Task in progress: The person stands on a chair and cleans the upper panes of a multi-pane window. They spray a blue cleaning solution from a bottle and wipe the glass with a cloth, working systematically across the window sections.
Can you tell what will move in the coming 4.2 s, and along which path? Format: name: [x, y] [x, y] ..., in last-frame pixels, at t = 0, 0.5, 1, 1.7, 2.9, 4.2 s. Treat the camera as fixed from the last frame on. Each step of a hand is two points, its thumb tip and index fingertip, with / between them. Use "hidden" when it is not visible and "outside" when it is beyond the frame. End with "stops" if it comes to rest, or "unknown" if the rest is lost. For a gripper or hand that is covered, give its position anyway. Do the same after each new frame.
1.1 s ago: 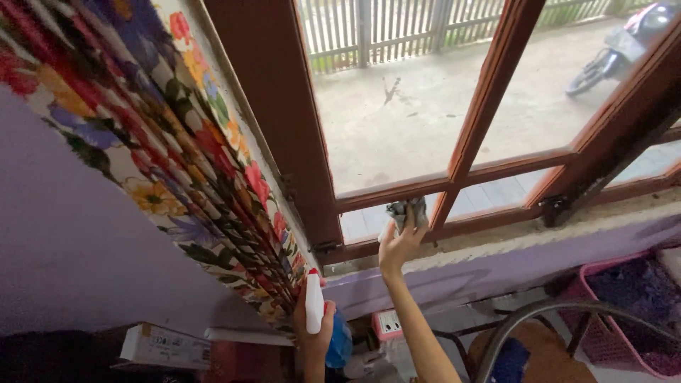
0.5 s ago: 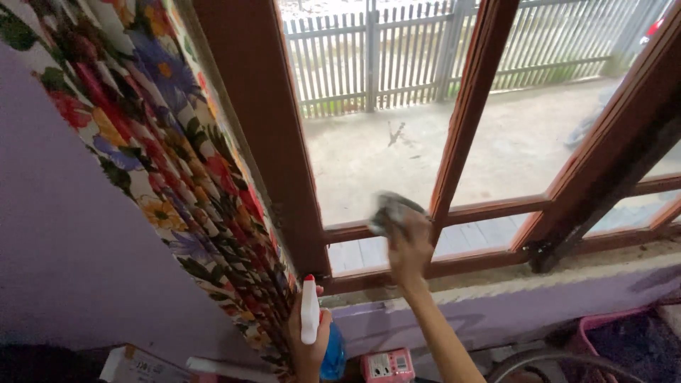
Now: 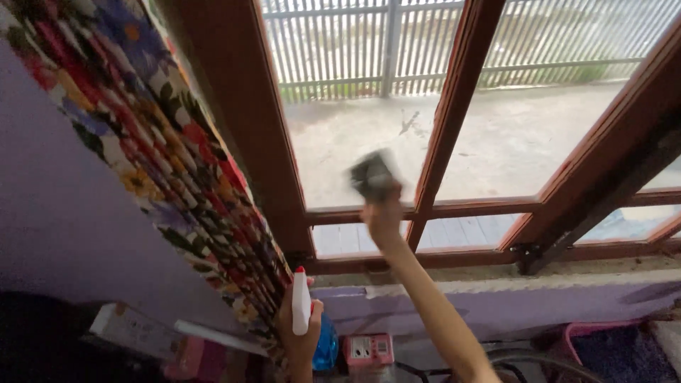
spray bottle of blue cleaner: [314, 327] [312, 349] [314, 347] outside outside outside
grey-green checked cloth: [373, 177] [352, 196] [354, 159] outside outside outside
left hand: [315, 301]/[308, 277] [309, 322]/[300, 305] [318, 320]/[316, 302] outside/[409, 369] outside outside
right hand: [383, 187]/[372, 176] [357, 198]/[345, 191] [359, 163]/[345, 154] outside outside outside

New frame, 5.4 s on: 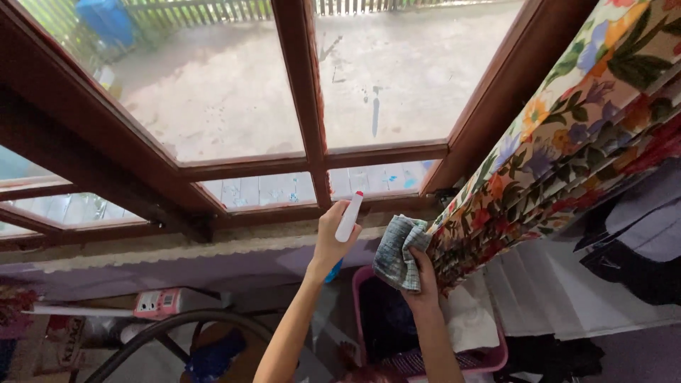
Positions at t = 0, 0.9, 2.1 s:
spray bottle of blue cleaner: [339, 242] [253, 271] outside
grey-green checked cloth: [401, 252] [332, 268] [229, 378]
left hand: [354, 225]/[356, 210] [256, 251]/[247, 236] outside
right hand: [412, 249]/[407, 240] [338, 263]/[333, 251] [228, 371]/[227, 363]

